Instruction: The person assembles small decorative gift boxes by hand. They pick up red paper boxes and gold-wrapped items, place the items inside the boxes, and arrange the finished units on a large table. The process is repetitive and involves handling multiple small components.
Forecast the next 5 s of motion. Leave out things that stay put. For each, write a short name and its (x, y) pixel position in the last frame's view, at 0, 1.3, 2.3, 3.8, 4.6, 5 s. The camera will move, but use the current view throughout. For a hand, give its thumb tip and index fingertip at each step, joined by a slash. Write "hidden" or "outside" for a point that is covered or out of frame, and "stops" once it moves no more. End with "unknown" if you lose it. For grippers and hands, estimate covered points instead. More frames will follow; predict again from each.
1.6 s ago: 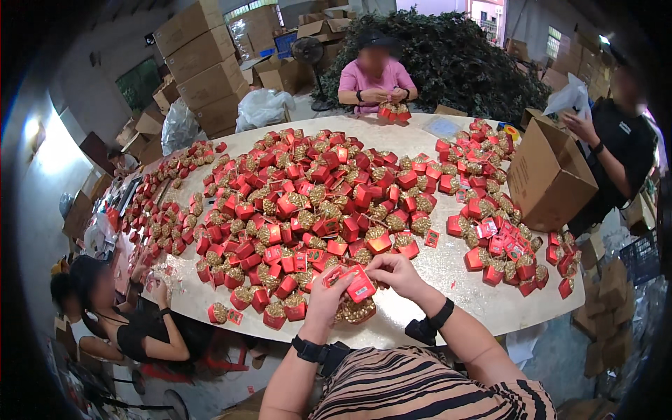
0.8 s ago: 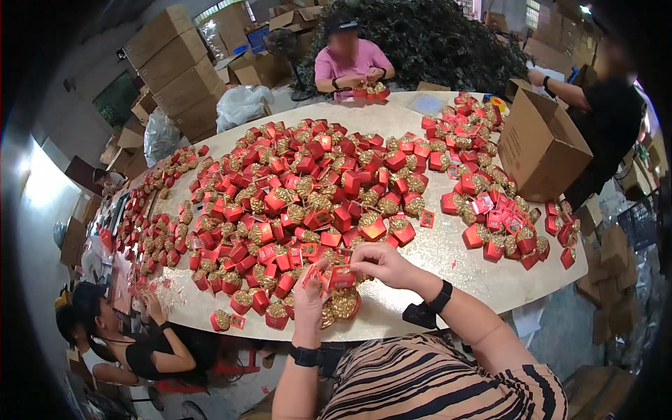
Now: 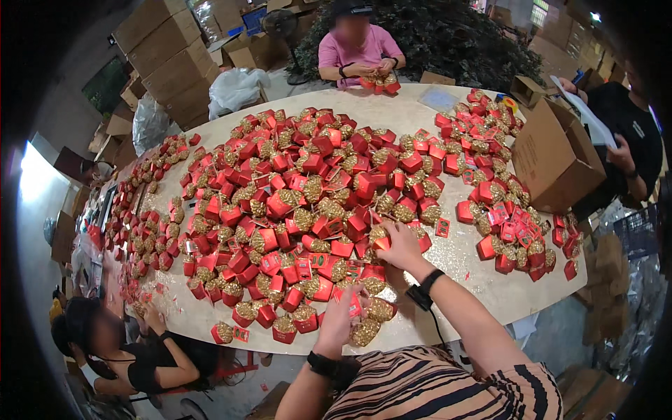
bunch of red and gold ornaments with tags: (366, 313) (366, 315) (383, 323) (415, 319) stops
red and gold gift box ornament: (380, 238) (390, 256) (411, 307) hidden hidden hidden
left hand: (347, 286)/(363, 288) (346, 296)/(358, 292) (366, 296)/(366, 293) (409, 291)/(407, 270) (409, 299)/(409, 287) (409, 296)/(412, 291)
right hand: (381, 254)/(383, 225) (393, 270)/(392, 240) (412, 292)/(408, 290) (417, 289)/(405, 275) (400, 322)/(400, 287) (437, 304)/(444, 276)

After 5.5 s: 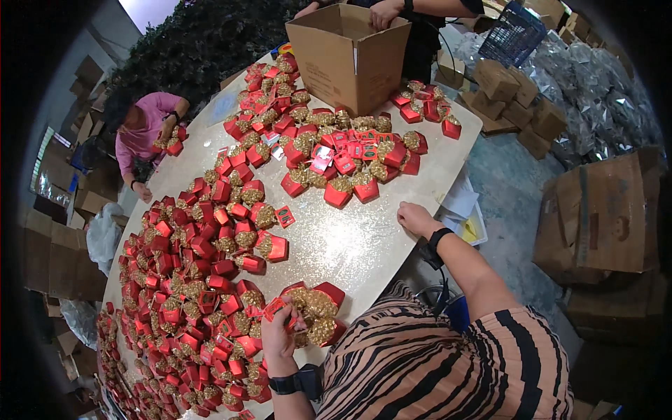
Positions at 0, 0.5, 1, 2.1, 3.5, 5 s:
bunch of red and gold ornaments with tags: (312, 313) (309, 311) (304, 317) (304, 332) (316, 312) (316, 309)
thin pink tie string: hidden (348, 212) (277, 298) hidden hidden hidden
left hand: (286, 306)/(288, 299) (286, 300)/(288, 287) (279, 302)/(282, 295) (284, 305)/(285, 302) (298, 296)/(299, 291) (289, 292)/(291, 291)
right hand: (402, 221)/(402, 219) (348, 206)/(345, 210) (286, 292)/(281, 294) (284, 310)/(277, 310) (293, 290)/(294, 285) (312, 269)/(310, 266)

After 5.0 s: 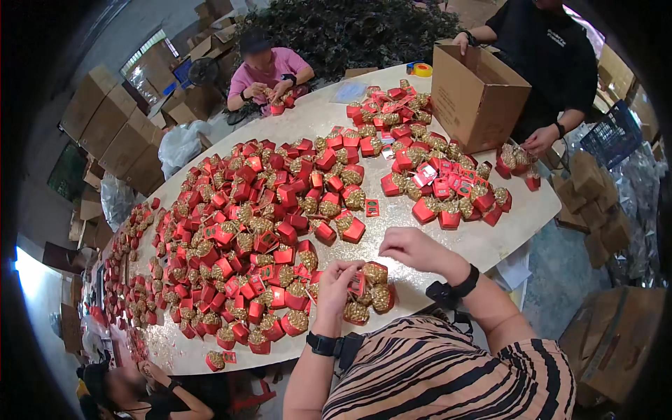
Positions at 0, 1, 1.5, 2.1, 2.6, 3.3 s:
right hand: (385, 255)/(384, 252) (367, 254)/(359, 253) (376, 230)/(375, 233) (361, 257)/(357, 252) (360, 263)/(360, 262) (361, 269)/(356, 261)

